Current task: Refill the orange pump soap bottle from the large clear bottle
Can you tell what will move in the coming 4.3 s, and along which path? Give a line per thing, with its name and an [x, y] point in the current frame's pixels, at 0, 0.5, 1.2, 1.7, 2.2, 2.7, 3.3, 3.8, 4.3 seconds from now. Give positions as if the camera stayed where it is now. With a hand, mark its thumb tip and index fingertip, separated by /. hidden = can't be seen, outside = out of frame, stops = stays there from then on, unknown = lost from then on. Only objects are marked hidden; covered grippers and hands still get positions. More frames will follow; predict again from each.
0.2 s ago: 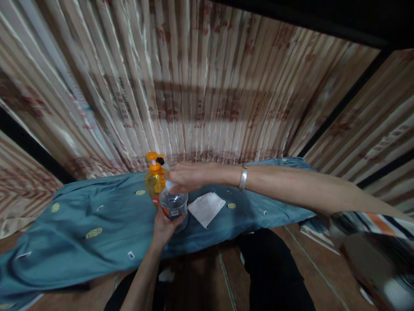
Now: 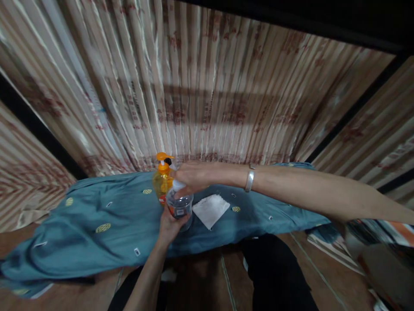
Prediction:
white bottle cap: [178, 184] [177, 182] [180, 180] [229, 186] [253, 189] stops
orange soap bottle: [163, 184] [163, 184] [163, 184] [163, 184] [163, 184] [163, 184] [163, 184] [169, 184] [205, 179]
orange pump head with tube: [162, 161] [162, 161] [162, 161] [162, 161] [162, 161] [162, 161] [162, 161] [171, 160] [216, 149]
left hand: [182, 203]/[178, 198] [184, 203]/[179, 197] [188, 207]/[178, 197] [190, 213]/[174, 201] [186, 215]/[167, 200] [184, 220]/[161, 204] [186, 217]/[166, 200] [183, 218]/[163, 201] [166, 225]/[146, 209]
right hand: [176, 193]/[176, 182] [175, 192]/[179, 181] [182, 185]/[178, 180] unknown

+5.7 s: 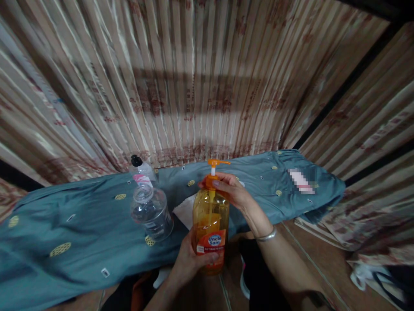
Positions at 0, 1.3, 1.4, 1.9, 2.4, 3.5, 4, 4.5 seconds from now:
orange soap bottle: [210, 227] [203, 219] [203, 219] [201, 219] [201, 219] [203, 222] [200, 221] hidden
orange pump head with tube: [213, 169] [212, 171] [210, 171] [209, 170] [209, 170] [266, 105] [237, 141] [222, 175]
left hand: [218, 254]/[209, 230] [211, 244]/[200, 220] [210, 244]/[199, 220] [208, 244]/[197, 219] [209, 244]/[197, 219] [206, 247]/[198, 222] [204, 247]/[196, 223] unknown
right hand: [212, 182]/[204, 182] [202, 187]/[206, 180] [206, 183]/[202, 181] [207, 183]/[202, 181] [206, 184]/[203, 179] [251, 121]/[249, 122] [232, 144]/[232, 137] [224, 176]/[219, 170]

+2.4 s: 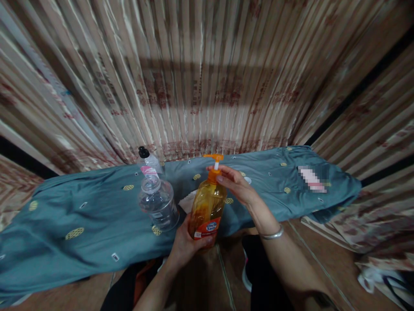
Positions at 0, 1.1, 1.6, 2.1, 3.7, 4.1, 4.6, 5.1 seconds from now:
orange soap bottle: [207, 213] [207, 216] [204, 214] hidden [199, 189] [200, 189] [193, 193] [193, 193]
orange pump head with tube: [217, 163] [282, 95] [246, 135] [228, 170] [224, 172] stops
right hand: [213, 178]/[210, 173] [266, 111]/[262, 113] [240, 138]/[240, 131] [230, 171]/[225, 165] [193, 202]/[201, 190] [194, 205]/[202, 191] [202, 215]/[218, 182] [138, 225]/[163, 181]

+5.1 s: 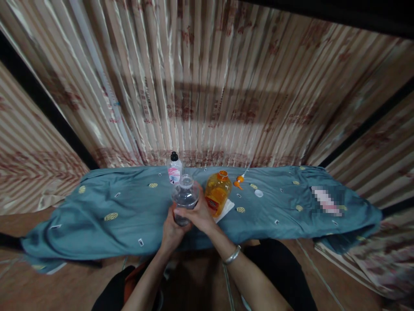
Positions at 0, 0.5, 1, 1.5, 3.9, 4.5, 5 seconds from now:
large clear plastic bottle: [185, 200] [186, 194] [182, 196] [179, 202] hidden hidden [172, 207]
left hand: [191, 220]/[180, 206] [166, 202]/[177, 198] [166, 211]/[178, 204] [161, 215]/[170, 208] unknown
right hand: [170, 212]/[188, 181] [171, 197]/[186, 178] [168, 204]/[184, 177] [216, 196]/[235, 171] [211, 207]/[214, 189] stops

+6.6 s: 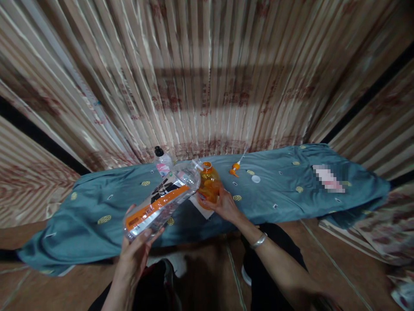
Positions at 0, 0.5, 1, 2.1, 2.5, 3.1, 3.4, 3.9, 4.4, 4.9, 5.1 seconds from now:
large clear plastic bottle: [162, 202] [159, 203] [156, 203] [153, 203] [153, 203] [151, 203] [149, 203] [148, 203] stops
left hand: [152, 224]/[139, 206] [147, 223]/[139, 213] [147, 223]/[138, 212] [143, 221]/[134, 211] [140, 222]/[132, 211] [140, 222]/[131, 210] [139, 220]/[130, 210] [140, 219]/[130, 209] [138, 221]/[129, 210] stops

